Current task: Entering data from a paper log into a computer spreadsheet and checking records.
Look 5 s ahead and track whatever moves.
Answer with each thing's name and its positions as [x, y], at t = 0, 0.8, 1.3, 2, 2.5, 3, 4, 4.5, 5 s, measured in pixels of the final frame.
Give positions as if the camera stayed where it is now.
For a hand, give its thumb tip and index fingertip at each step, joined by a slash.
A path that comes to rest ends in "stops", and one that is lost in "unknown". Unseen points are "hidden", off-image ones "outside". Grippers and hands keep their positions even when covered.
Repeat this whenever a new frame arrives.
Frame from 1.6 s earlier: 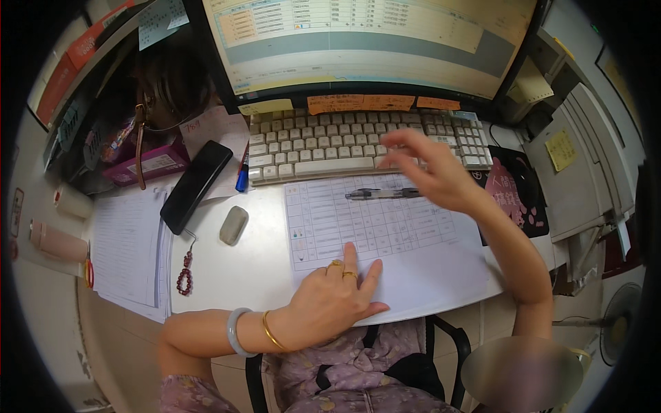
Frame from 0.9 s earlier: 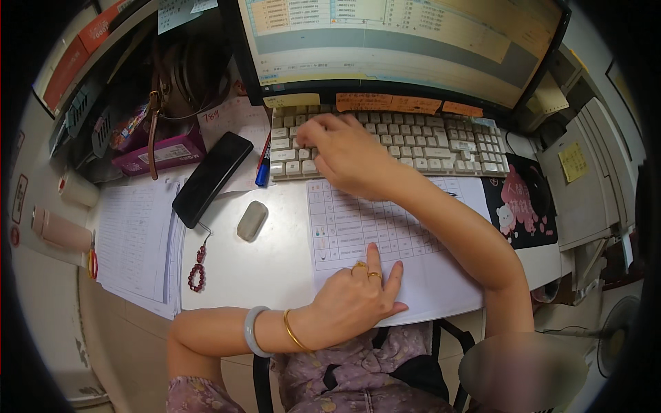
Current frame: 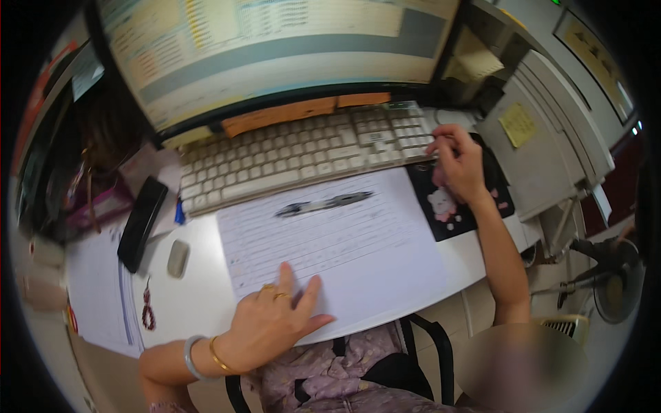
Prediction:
right hand: [437, 142]/[433, 135] [430, 144]/[426, 138] [421, 144]/[420, 123] [471, 167]/[476, 144] [472, 165]/[475, 146] [434, 154]/[427, 134] [436, 140]/[434, 124] [441, 140]/[430, 126] [440, 145]/[435, 130]

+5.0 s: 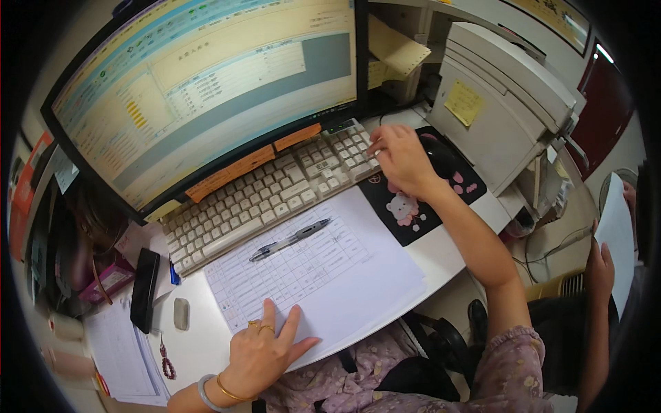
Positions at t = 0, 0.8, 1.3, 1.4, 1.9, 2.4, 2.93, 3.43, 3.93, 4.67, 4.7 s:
black computer mouse: [440, 155] [440, 155] [440, 155] [440, 155] [440, 155] [440, 155] [431, 143] [428, 152] [438, 154] [428, 150] [428, 150]
left hand: [310, 341]/[291, 313] [279, 327]/[272, 308] [276, 325]/[271, 308] [274, 323]/[269, 309] [272, 319]/[267, 309] [274, 319]/[271, 311] [277, 320]/[273, 315] [278, 320]/[272, 312] [293, 320]/[276, 320] [300, 324]/[277, 324] [300, 324]/[277, 324]
right hand: [381, 151]/[372, 139] [372, 147]/[370, 136] [373, 144]/[373, 134] [374, 143]/[374, 133] [375, 141]/[375, 132] [376, 141]/[375, 132] [410, 139]/[412, 127] [406, 164]/[411, 138] [419, 169]/[422, 141] [424, 159]/[421, 140] [424, 159]/[421, 139]

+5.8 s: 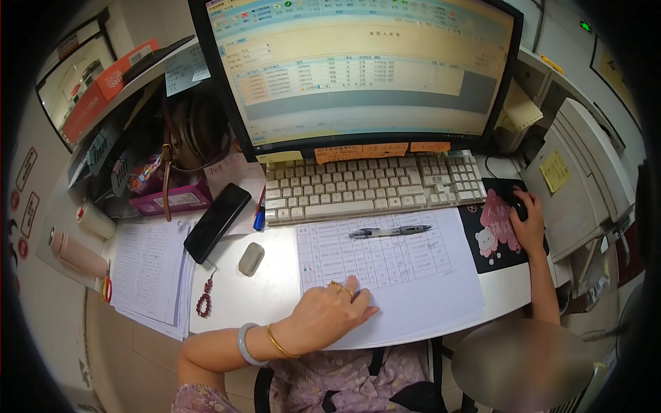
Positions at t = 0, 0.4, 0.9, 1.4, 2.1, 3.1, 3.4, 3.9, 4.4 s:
right hand: [512, 211]/[515, 193] [514, 210]/[518, 191] [438, 183]/[431, 171] [502, 200]/[507, 180] [513, 209]/[515, 191] stops

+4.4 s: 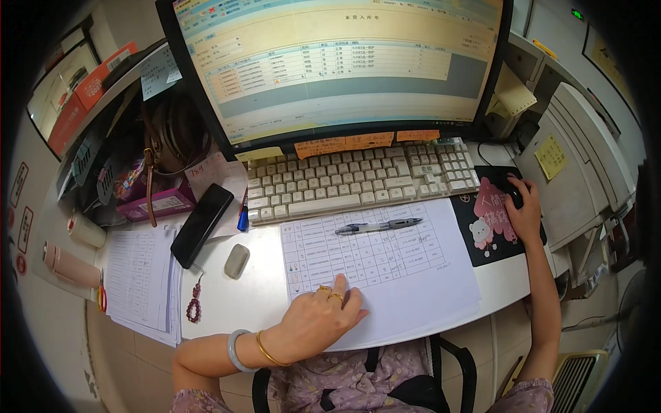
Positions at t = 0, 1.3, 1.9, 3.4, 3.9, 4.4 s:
left hand: [356, 314]/[346, 296] [355, 314]/[343, 297] [340, 316]/[332, 300] [353, 312]/[340, 296] stops

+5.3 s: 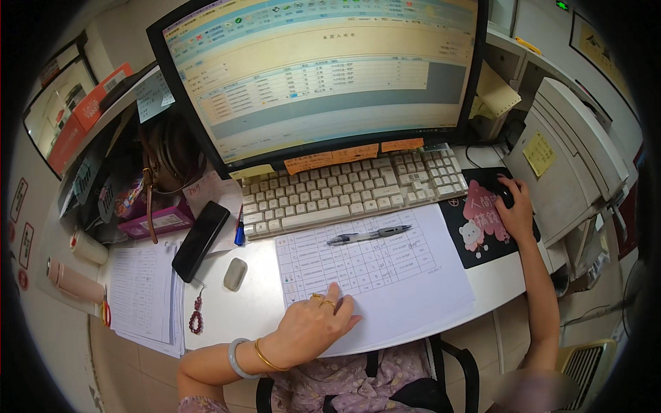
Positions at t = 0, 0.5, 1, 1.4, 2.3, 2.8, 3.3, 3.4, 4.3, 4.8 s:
left hand: [350, 320]/[339, 304] [349, 319]/[338, 304] [352, 320]/[336, 304] [352, 321]/[336, 303] [349, 320]/[340, 302] [312, 250]/[299, 213] [309, 241]/[296, 210] [309, 241]/[294, 213] [346, 302]/[344, 261] [355, 327]/[364, 292]

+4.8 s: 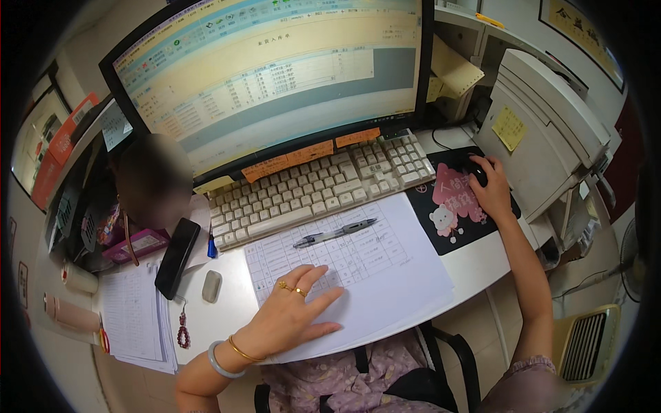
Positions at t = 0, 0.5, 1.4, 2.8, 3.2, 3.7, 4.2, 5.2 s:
black and clear pen: [336, 232] [336, 232] [336, 232] [336, 232] [336, 232] [336, 232] [316, 251] [295, 239]
black computer mouse: [478, 171] [478, 172] [469, 174] [474, 171] [476, 172] [460, 179] stops
left hand: [333, 326]/[336, 291] [333, 333]/[338, 304] [331, 335]/[335, 305] [338, 332]/[338, 302] [341, 331]/[341, 301] [335, 336]/[330, 308] [339, 340]/[336, 307] [340, 345]/[335, 308]
right hand: [470, 177]/[471, 159] [470, 177]/[471, 157] [448, 175]/[436, 164] [471, 179]/[470, 160] [471, 178]/[470, 159] [370, 226]/[365, 215] [281, 288]/[284, 274] [284, 275]/[303, 269]

